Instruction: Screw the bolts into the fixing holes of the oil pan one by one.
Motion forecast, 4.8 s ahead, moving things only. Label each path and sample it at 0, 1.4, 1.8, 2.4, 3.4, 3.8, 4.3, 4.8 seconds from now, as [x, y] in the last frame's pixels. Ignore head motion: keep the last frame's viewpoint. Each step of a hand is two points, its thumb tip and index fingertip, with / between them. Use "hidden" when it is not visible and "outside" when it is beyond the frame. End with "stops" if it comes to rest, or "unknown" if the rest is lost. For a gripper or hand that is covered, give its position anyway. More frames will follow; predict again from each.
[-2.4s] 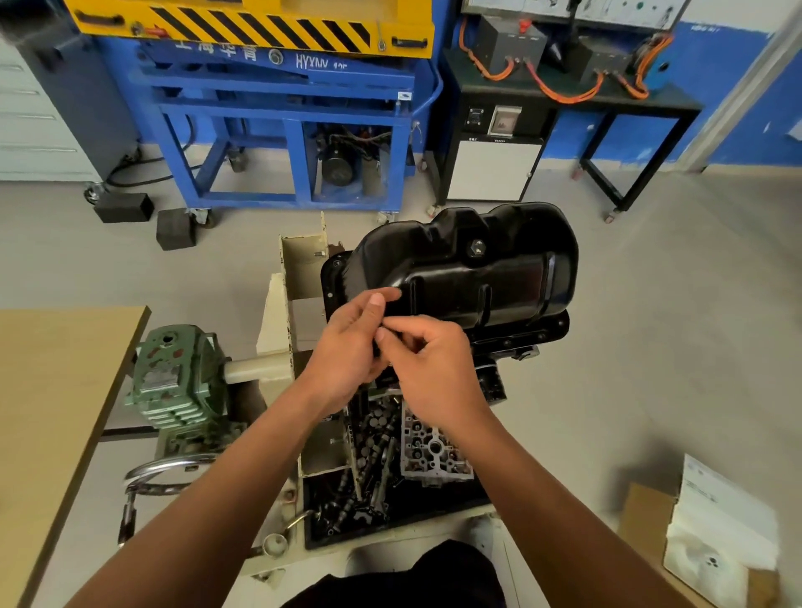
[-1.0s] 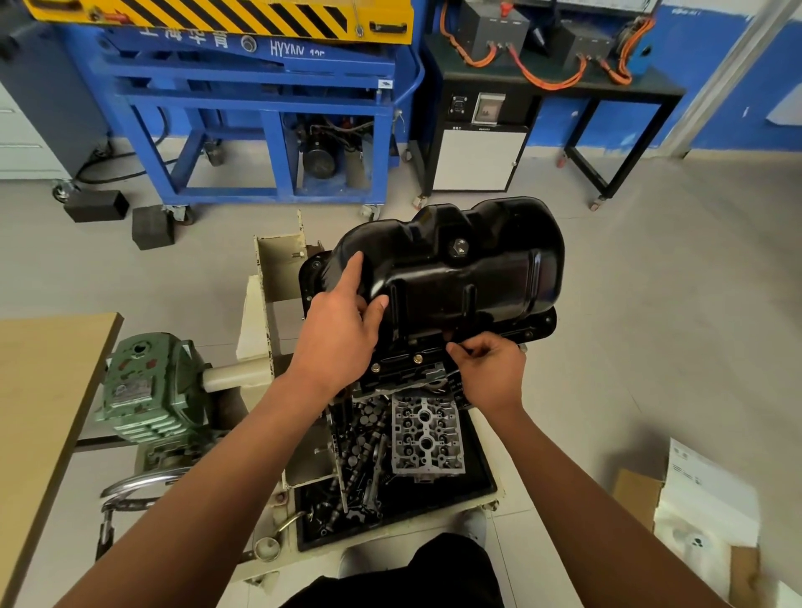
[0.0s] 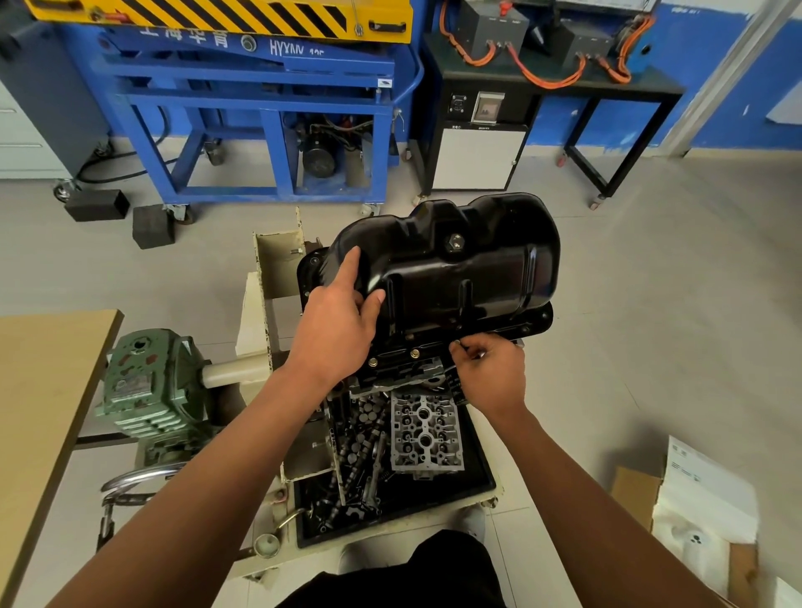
left hand: [378, 289]/[356, 241] [378, 289]/[356, 242] [377, 291]/[355, 243] [429, 301]/[460, 327] [529, 323]/[557, 358] [506, 323]/[524, 344] [501, 313]/[510, 330] [491, 302]/[503, 318]
right hand: [453, 344]/[453, 353] [449, 341]/[453, 356] [449, 340]/[455, 358] [467, 326]/[466, 340] [538, 349]/[530, 353] [512, 341]/[507, 338] [523, 327]/[519, 318] [513, 331]/[510, 323]

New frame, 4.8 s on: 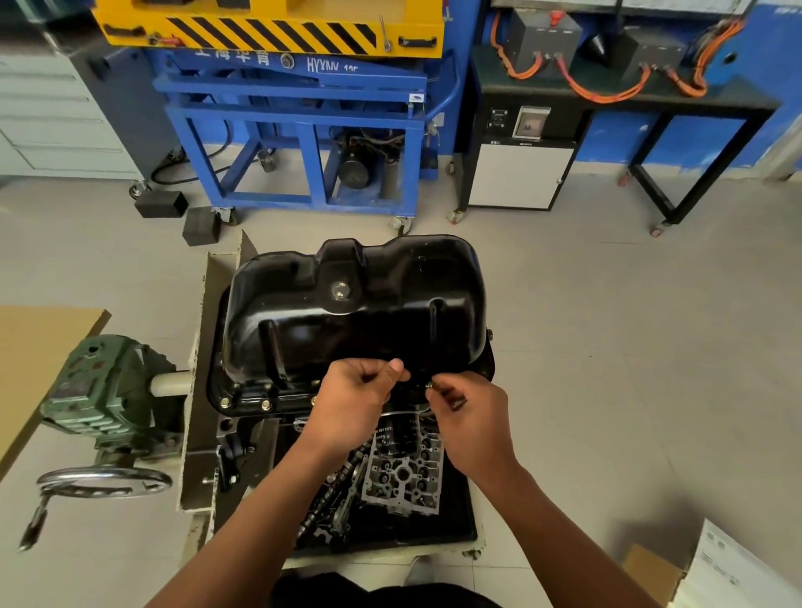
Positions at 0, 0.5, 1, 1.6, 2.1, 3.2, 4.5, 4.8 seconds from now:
small brass-colored bolt: [430, 386] [421, 389] [414, 394] stops
left hand: [395, 357]/[409, 376] [364, 311]/[373, 324] [366, 300]/[363, 261] [363, 296]/[356, 249] stops
right hand: [430, 390]/[426, 381] [423, 393]/[420, 382] [414, 395]/[411, 395] [407, 388]/[411, 402] [400, 389]/[410, 398] [406, 393]/[416, 415] [404, 387]/[415, 406] [405, 391]/[411, 407]

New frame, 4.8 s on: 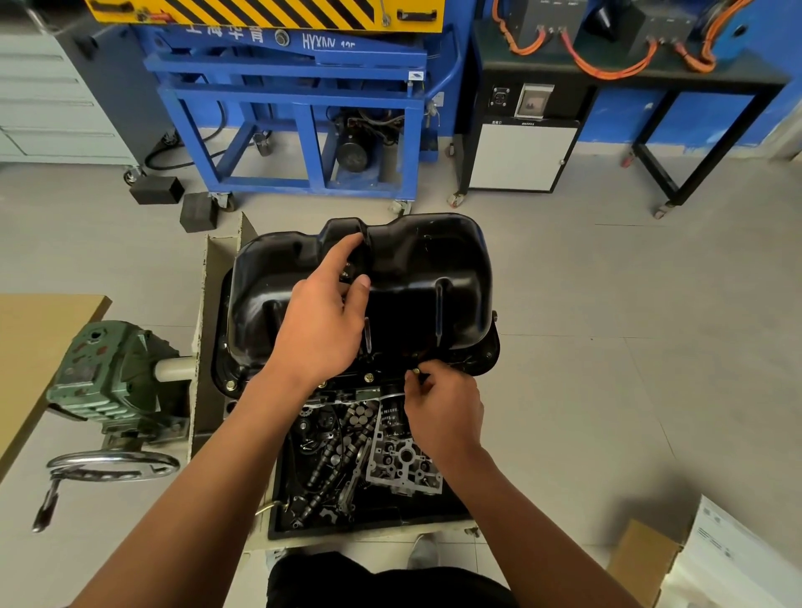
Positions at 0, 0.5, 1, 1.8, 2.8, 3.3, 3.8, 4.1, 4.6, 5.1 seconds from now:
small brass-colored bolt: hidden hidden [429, 368] [469, 363] [461, 366] stops
handful of small bolts: hidden hidden [440, 375] hidden [387, 318] stops
left hand: [362, 277]/[360, 232] [383, 287]/[397, 275] [410, 306]/[475, 326] [407, 296]/[422, 311] [412, 297]/[418, 306] stops
right hand: [410, 371]/[416, 387] [406, 363]/[418, 384] [433, 383]/[425, 355] [468, 366]/[466, 365] [454, 366]/[461, 374] [448, 367]/[461, 379] [447, 367]/[455, 368] [456, 370]/[455, 367] [452, 364]/[463, 375] [447, 369]/[460, 374]

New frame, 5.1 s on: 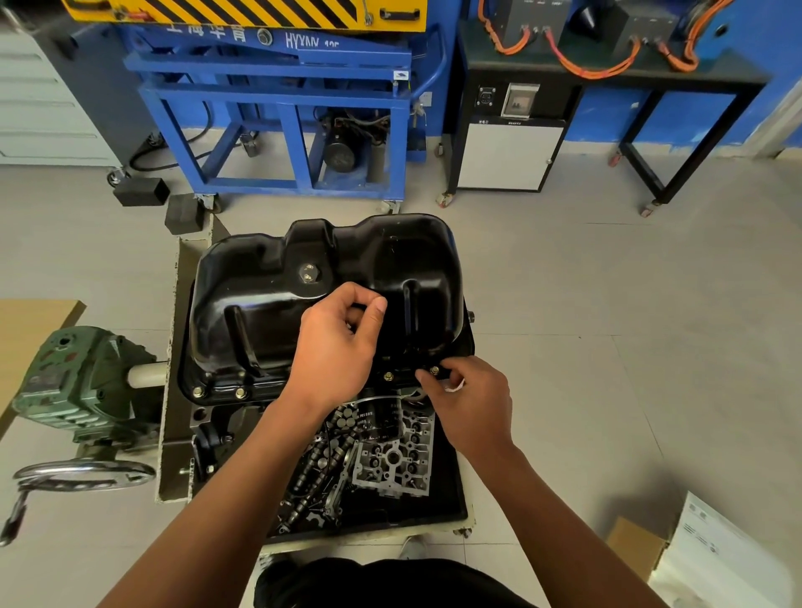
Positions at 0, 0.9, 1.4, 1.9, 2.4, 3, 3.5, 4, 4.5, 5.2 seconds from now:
small brass-colored bolt: hidden hidden hidden hidden [422, 376] [448, 373] [467, 354] stops
handful of small bolts: [355, 317] [354, 317] [353, 319] [388, 354] [421, 387] [431, 389] hidden hidden hidden hidden
left hand: [381, 298]/[384, 312] [381, 298]/[385, 313] [382, 300]/[383, 315] [380, 314]/[417, 351] [397, 317]/[459, 350] [424, 337]/[453, 366] [420, 307]/[403, 240] [424, 307]/[409, 233] stops
right hand: [420, 372]/[434, 376] [417, 369]/[440, 389] [417, 367]/[441, 387] [427, 363]/[443, 386] [422, 388]/[414, 365] [450, 376]/[450, 364] [468, 361]/[467, 352] [466, 360]/[464, 353] [461, 356]/[465, 353] [457, 355]/[467, 364]

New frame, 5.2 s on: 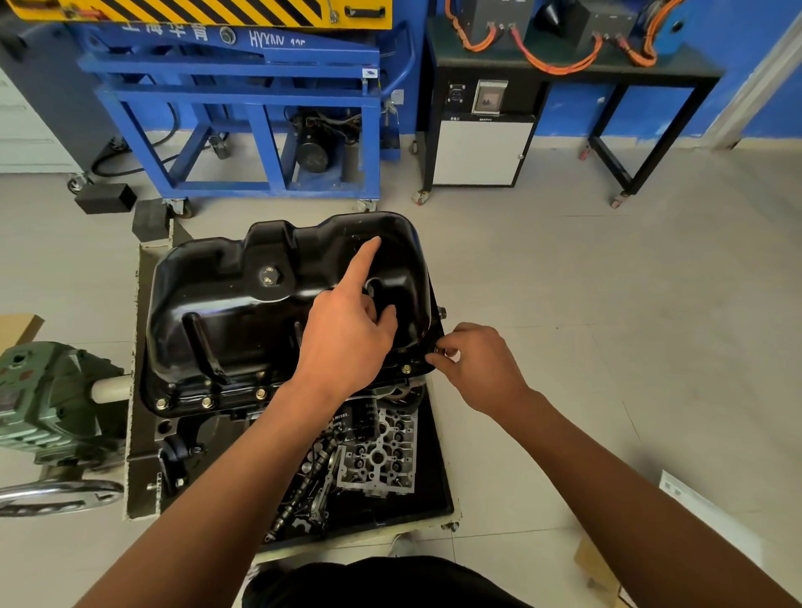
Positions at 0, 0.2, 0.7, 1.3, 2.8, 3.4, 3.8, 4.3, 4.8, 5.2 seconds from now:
left hand: [389, 306]/[372, 232] [390, 306]/[371, 233] [389, 305]/[372, 232] [390, 304]/[373, 232] [390, 305]/[375, 232] [389, 305]/[374, 232] [388, 305]/[375, 232] [393, 303]/[371, 229] [411, 232]/[373, 231] [417, 237]/[375, 239]

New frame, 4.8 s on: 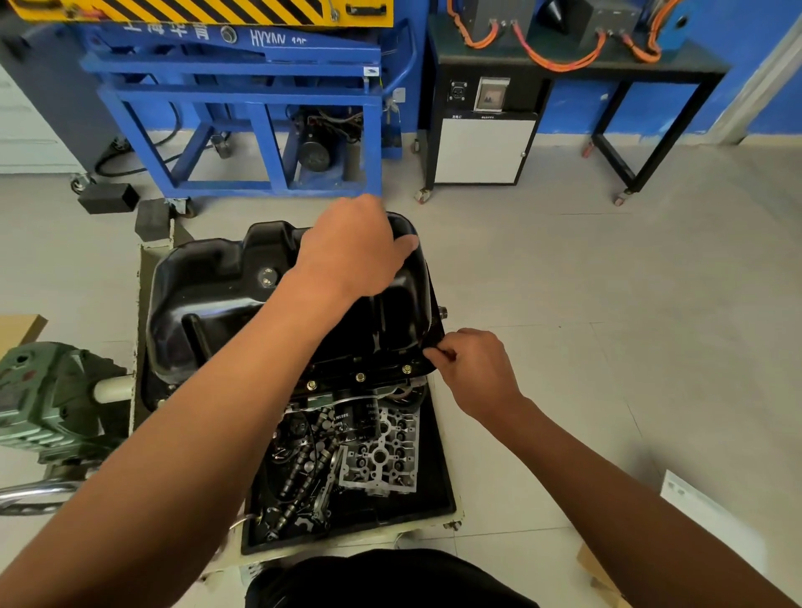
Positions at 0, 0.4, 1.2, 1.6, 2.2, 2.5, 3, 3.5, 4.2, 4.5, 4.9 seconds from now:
right hand: [427, 348]/[444, 369] [427, 350]/[434, 359] [431, 349]/[444, 362] [434, 349]/[438, 356] [440, 352]/[424, 351] [437, 356]/[436, 355] [442, 352]/[427, 346] [435, 354]/[432, 353] [422, 358]/[433, 345] [433, 355]/[430, 345] [432, 354]/[427, 345]

